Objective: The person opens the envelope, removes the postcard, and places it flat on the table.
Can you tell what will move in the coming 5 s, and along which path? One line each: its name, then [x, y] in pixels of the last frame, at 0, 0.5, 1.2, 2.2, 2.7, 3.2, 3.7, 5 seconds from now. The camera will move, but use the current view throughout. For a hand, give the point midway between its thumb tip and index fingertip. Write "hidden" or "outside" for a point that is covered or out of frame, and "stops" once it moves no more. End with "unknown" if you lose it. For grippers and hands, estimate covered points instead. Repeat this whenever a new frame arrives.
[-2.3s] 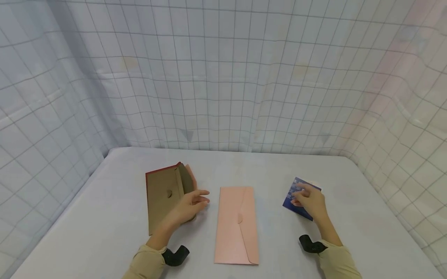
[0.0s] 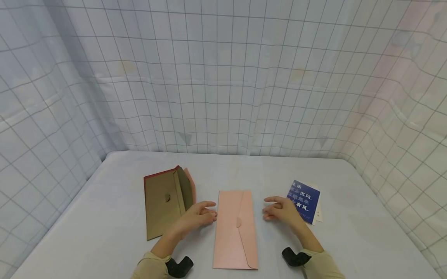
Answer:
pink envelope: [235, 229] [235, 229] [235, 229] [235, 223] [235, 221] [235, 223] [236, 221] [234, 217]
left hand: [208, 209] [206, 209] [207, 210] [208, 208] [211, 209] [217, 211] [217, 209] [216, 206]
right hand: [258, 204] [253, 207] [247, 212] [244, 208] [243, 207] [244, 206] [243, 206] [238, 207]

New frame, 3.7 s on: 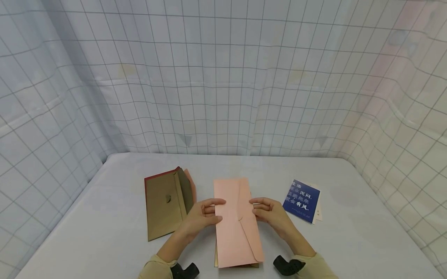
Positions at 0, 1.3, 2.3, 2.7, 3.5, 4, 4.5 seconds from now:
pink envelope: [236, 221] [234, 217] [235, 217] [235, 216] [232, 213] [230, 210] [229, 208]
left hand: [217, 209] [217, 206] [216, 207] [215, 207] [212, 204] [210, 202] [208, 200]
right hand: [244, 206] [238, 207] [235, 208] [237, 208] [241, 202] [245, 197] [250, 190]

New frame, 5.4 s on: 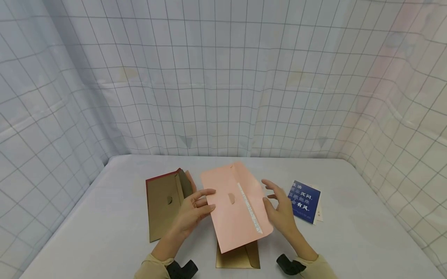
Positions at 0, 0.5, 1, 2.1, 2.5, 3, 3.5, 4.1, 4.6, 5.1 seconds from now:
pink envelope: [232, 207] [232, 207] [232, 208] [237, 214] [237, 214] [238, 214] [235, 213] stops
white postcard with black Chinese characters: [249, 208] [249, 208] [249, 208] [256, 220] stops
left hand: [209, 199] [209, 199] [211, 199] [216, 204] [216, 203] [217, 204] [215, 203] stops
right hand: [255, 189] [251, 194] [245, 199] [239, 205] [239, 205] [241, 206] [242, 205] [245, 206] [247, 205] [248, 203]

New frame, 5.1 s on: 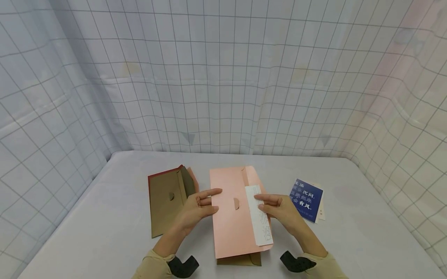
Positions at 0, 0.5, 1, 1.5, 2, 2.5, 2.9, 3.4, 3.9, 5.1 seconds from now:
pink envelope: [233, 211] [233, 211] [232, 211] [232, 210] [231, 209] [231, 209] [228, 208] stops
white postcard with black Chinese characters: [257, 215] [257, 215] [258, 213] [258, 212] [259, 212] [259, 210] [259, 209] [259, 209] [260, 208] [265, 204]
left hand: [214, 199] [213, 198] [213, 198] [212, 198] [211, 198] [211, 197] [209, 197] [208, 197] stops
right hand: [250, 201] [250, 200] [252, 199] [253, 199] [255, 198] [256, 196] [258, 196] [260, 195] [261, 195] [266, 193]

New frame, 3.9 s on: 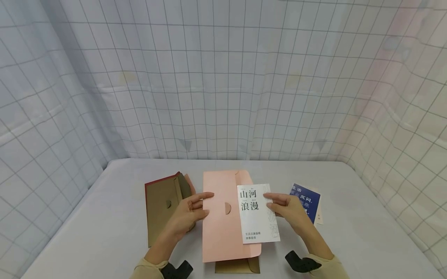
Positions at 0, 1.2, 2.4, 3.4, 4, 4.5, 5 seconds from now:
pink envelope: [224, 215] [222, 214] [219, 213] [213, 210] [207, 205] [201, 202] [197, 201]
white postcard with black Chinese characters: [258, 213] [263, 209] [268, 206] [273, 202] [279, 199] [286, 195] [296, 193]
left hand: [205, 202] [203, 201] [198, 200] [194, 198] [186, 194] [180, 191] [176, 190]
right hand: [259, 200] [263, 197] [269, 194] [275, 190] [282, 188] [290, 185] [300, 184]

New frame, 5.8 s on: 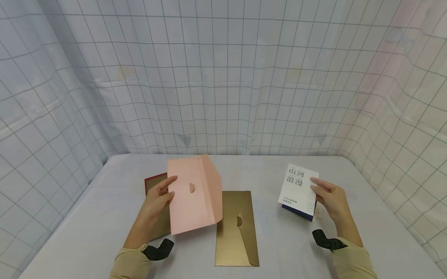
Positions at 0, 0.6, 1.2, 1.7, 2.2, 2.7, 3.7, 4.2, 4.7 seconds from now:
pink envelope: [190, 194] [183, 193] [178, 192] [173, 191] [171, 193] [165, 196] [165, 202] stops
white postcard with black Chinese characters: [299, 189] [303, 190] [304, 191] [305, 193] [306, 196] [307, 198] stops
left hand: [168, 184] [161, 183] [155, 183] [150, 184] [148, 186] [141, 191] [143, 196] [146, 195] [146, 194]
right hand: [302, 181] [305, 182] [307, 185] [308, 187] [308, 189] [308, 193] [311, 195] [317, 195] [321, 195]

